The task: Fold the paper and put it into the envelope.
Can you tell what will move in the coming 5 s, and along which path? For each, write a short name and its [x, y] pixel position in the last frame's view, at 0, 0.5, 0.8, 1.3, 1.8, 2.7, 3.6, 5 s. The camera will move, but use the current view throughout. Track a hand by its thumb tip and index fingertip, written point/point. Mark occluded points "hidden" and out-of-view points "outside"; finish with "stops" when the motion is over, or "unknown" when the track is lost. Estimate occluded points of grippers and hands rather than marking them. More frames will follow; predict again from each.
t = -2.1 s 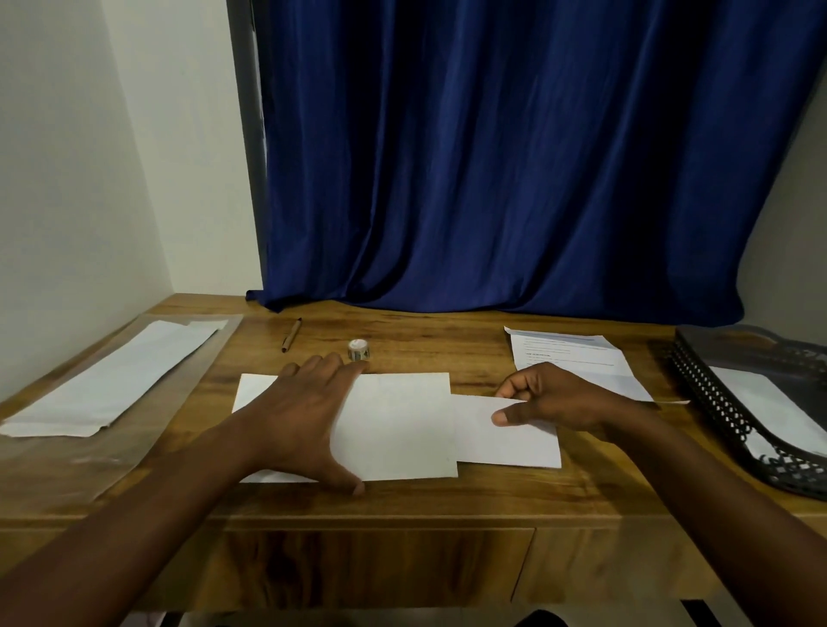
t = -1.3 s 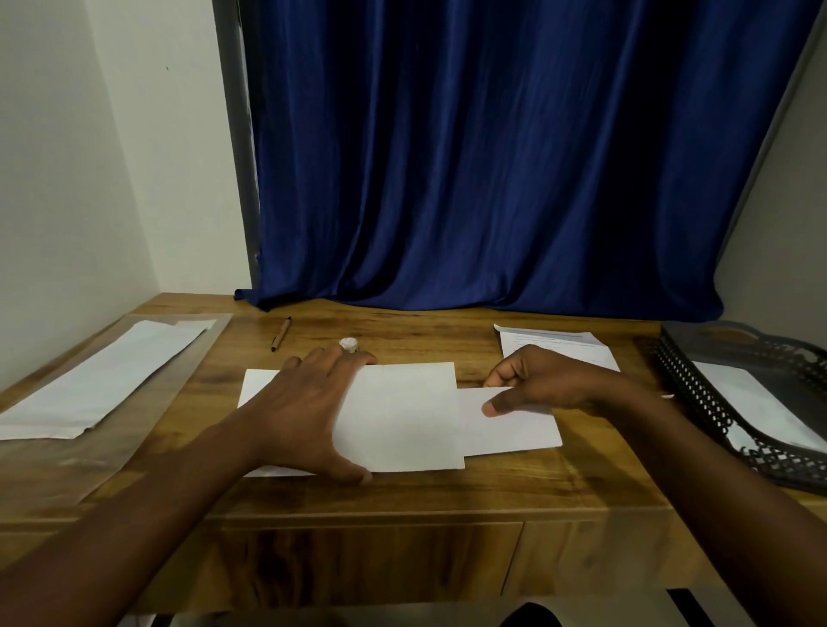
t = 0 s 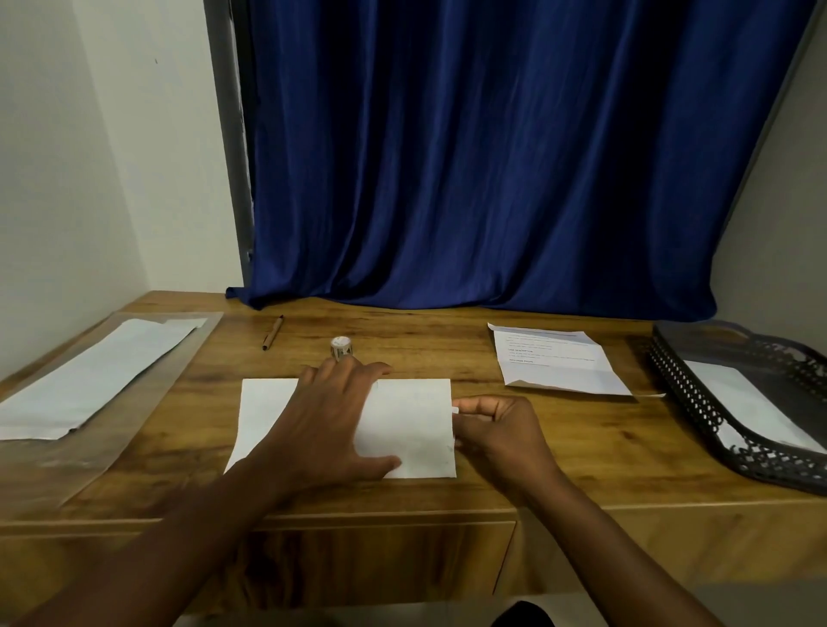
white envelope: [346, 428] [336, 431] [329, 428] [321, 432] [349, 434] [347, 406] [365, 408] [365, 408]
roll of stamps: [341, 346] [341, 346] [341, 346] [341, 346] [341, 346] [341, 346] [341, 343] [375, 318]
left hand: [405, 459]/[389, 361] [415, 466]/[402, 368] [407, 454]/[390, 363] [417, 451]/[398, 370] [373, 436]/[378, 354] [370, 455]/[365, 401] [360, 360]/[332, 337] [372, 340]/[375, 312]
right hand: [443, 415]/[439, 412] [439, 421]/[435, 431] [447, 413]/[430, 416] [425, 417]/[416, 424] [436, 414]/[438, 418] [411, 445]/[409, 406] [400, 327]/[393, 327] [391, 320]/[384, 312]

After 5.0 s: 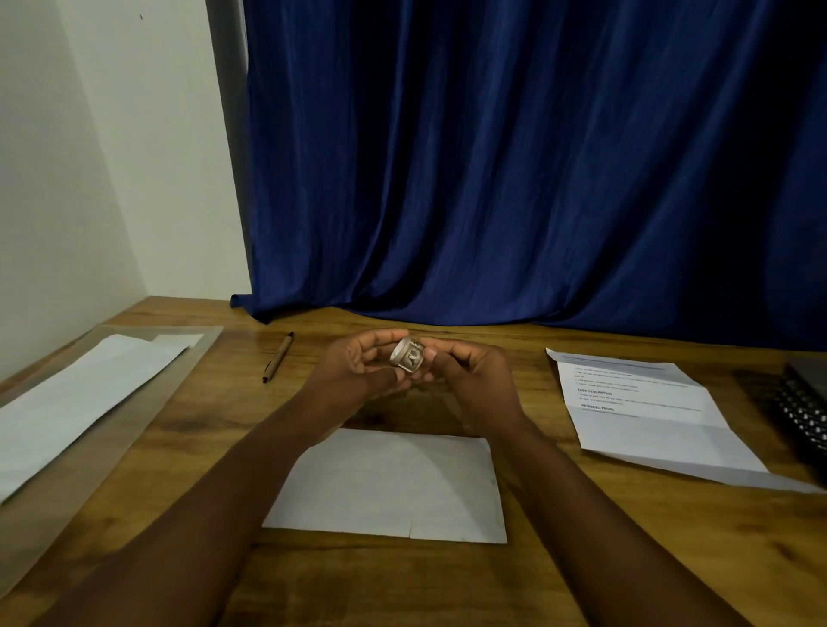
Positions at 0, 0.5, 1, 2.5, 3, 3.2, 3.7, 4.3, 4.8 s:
roll of stamps: [407, 354] [406, 351] [405, 352] [402, 355] [392, 358] stops
left hand: [402, 378]/[407, 339] [407, 370]/[411, 339] [406, 362]/[410, 358] [419, 373]/[408, 342] [404, 369]/[398, 343] [397, 369]/[398, 339] [388, 368]/[399, 339] [392, 365]/[396, 336] [382, 346]/[387, 339]
right hand: [429, 353]/[419, 341] [432, 352]/[427, 345] [422, 363]/[418, 346] [424, 361]/[420, 352] [424, 358]/[421, 355] [426, 357]/[423, 353] [428, 356]/[426, 354] [422, 364]/[417, 359] [403, 382]/[391, 366]

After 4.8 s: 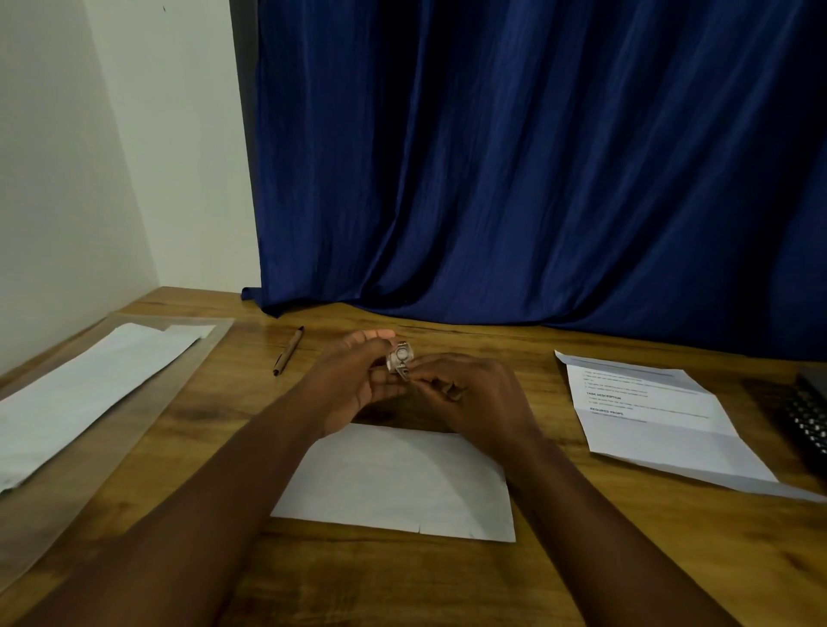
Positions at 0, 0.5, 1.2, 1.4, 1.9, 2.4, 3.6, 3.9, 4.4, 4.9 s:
roll of stamps: [399, 358] [401, 353] [406, 352] [405, 353] [405, 352] [394, 364] [400, 380] stops
postage stamp: hidden hidden [420, 357] [420, 358] [427, 349] [444, 341] [462, 443] [463, 446] [468, 457] [469, 456]
left hand: [394, 344]/[398, 337] [401, 346]/[407, 341] [398, 348]/[411, 339] [399, 349]/[410, 338] [399, 342]/[410, 336] [397, 354]/[398, 349] [452, 446]/[456, 428] stops
right hand: [415, 380]/[404, 364] [418, 371]/[408, 352] [427, 357]/[424, 352] [427, 356]/[424, 352] [438, 349]/[435, 346] [452, 341]/[448, 338] [472, 456]/[461, 445] [471, 463]/[461, 452] [464, 483]/[454, 456] [474, 469]/[459, 454]

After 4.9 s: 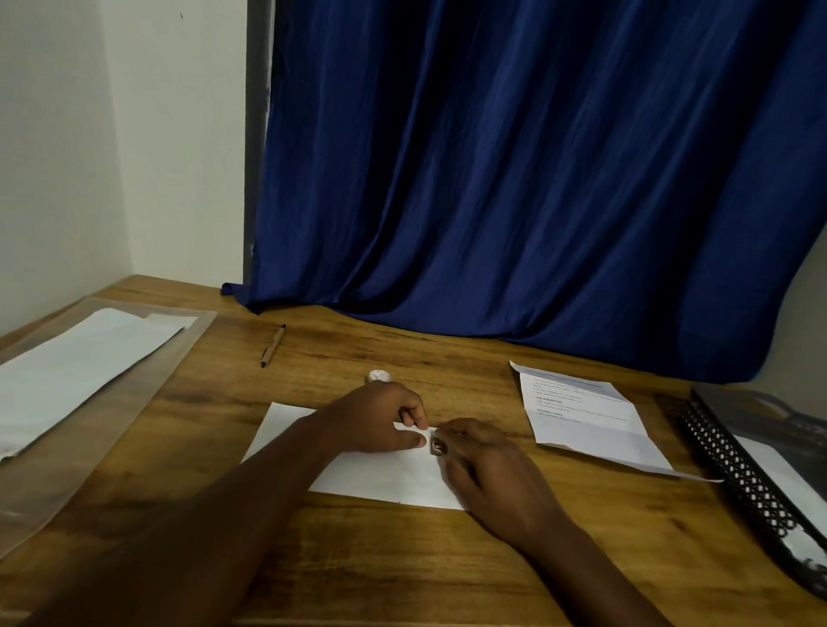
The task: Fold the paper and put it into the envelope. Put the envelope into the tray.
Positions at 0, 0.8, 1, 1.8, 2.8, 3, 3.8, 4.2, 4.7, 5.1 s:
white envelope: [363, 458] [363, 458] [363, 458] [358, 480] [615, 445] outside outside outside stops
postage stamp: [438, 445] [437, 443] [440, 441] [441, 449] [666, 473] [815, 512] outside outside outside outside
printed sheet of paper: [588, 419] [588, 419] [588, 419] [588, 419] [588, 419] [588, 419] [588, 419] [588, 419] [588, 423] [504, 497]
left hand: [426, 438]/[429, 423] [424, 439]/[429, 426] [430, 425]/[435, 419] [406, 517]/[398, 405] [452, 494]/[458, 429] [580, 551]/[593, 476] [706, 617]/[687, 542] [705, 618]/[685, 546] [639, 530]/[605, 477] [454, 419]/[477, 456]
right hand: [445, 452]/[432, 442] [428, 479]/[437, 419] [462, 446]/[473, 401] [474, 434]/[472, 404] [591, 412]/[587, 409] [728, 428]/[726, 433] outside [755, 439]/[750, 415] [610, 465]/[599, 443] [446, 448]/[436, 464]

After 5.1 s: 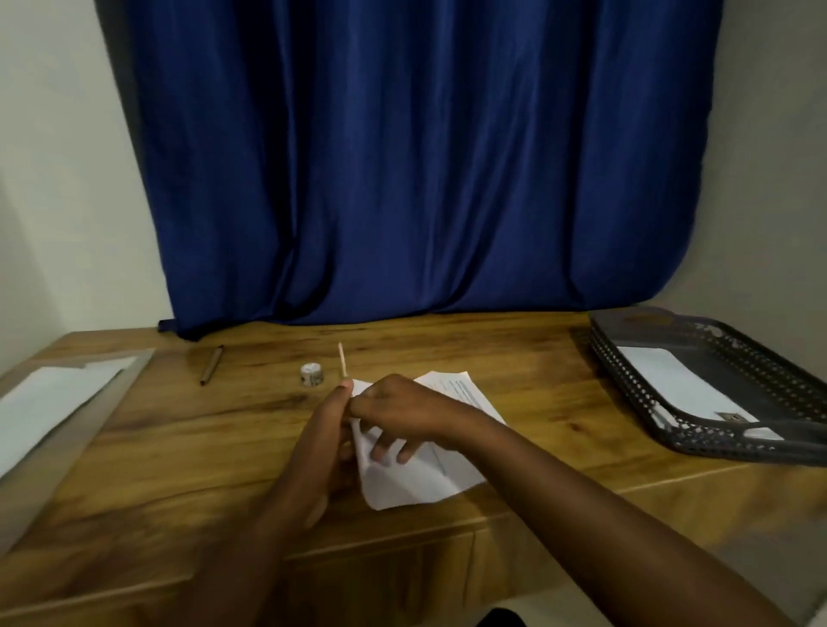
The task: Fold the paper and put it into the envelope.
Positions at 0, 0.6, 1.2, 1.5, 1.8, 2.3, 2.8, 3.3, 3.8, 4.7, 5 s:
printed sheet of paper: [426, 440] [328, 447] [324, 455] [324, 458] [333, 470] [340, 481] [320, 480] [286, 483] [280, 488] [341, 457] [343, 462]
left hand: [352, 382]/[382, 408] [240, 439]/[198, 373] [272, 468]/[270, 428] [269, 472]/[269, 429] [272, 489]/[281, 441] [318, 498]/[332, 446] [319, 500]/[330, 450] [232, 415]/[257, 405] [189, 416]/[243, 410] [302, 506]/[319, 470] [298, 519]/[320, 474]
right hand: [348, 406]/[351, 423] [264, 448]/[268, 417] [351, 428]/[364, 393] [379, 417]/[400, 384] [405, 445]/[424, 403] [436, 448]/[454, 460] [389, 431]/[374, 450] [372, 385]/[333, 388] [349, 483]/[301, 472] [366, 495]/[355, 463] [392, 491]/[372, 459]

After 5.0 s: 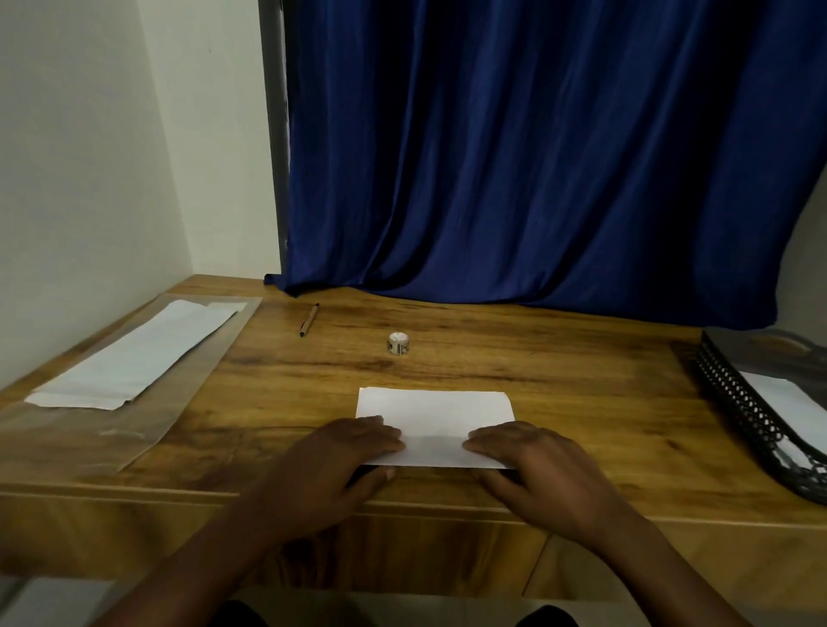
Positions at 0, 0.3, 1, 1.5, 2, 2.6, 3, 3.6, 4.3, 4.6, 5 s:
printed sheet of paper: [434, 428] [436, 417] [433, 414] [435, 410] [435, 412] [440, 422] [424, 396] [411, 411] [364, 402] [379, 402] [376, 407]
left hand: [391, 470]/[408, 435] [393, 424]/[403, 397] [385, 402]/[391, 395] [415, 432]/[429, 387] [418, 427]/[406, 382] [414, 427]/[417, 402] [371, 376]/[367, 376] [365, 383]/[361, 377] [274, 340]/[267, 324] [173, 344]/[141, 329] [169, 366]/[146, 357]
right hand: [477, 465]/[459, 431] [478, 431]/[467, 398] [470, 414]/[469, 394] [418, 413]/[411, 385] [449, 424]/[458, 386] [453, 441]/[456, 401] [473, 369]/[469, 376] [461, 390]/[456, 401] [353, 377]/[353, 386] [366, 376]/[352, 371] [358, 374]/[348, 359]

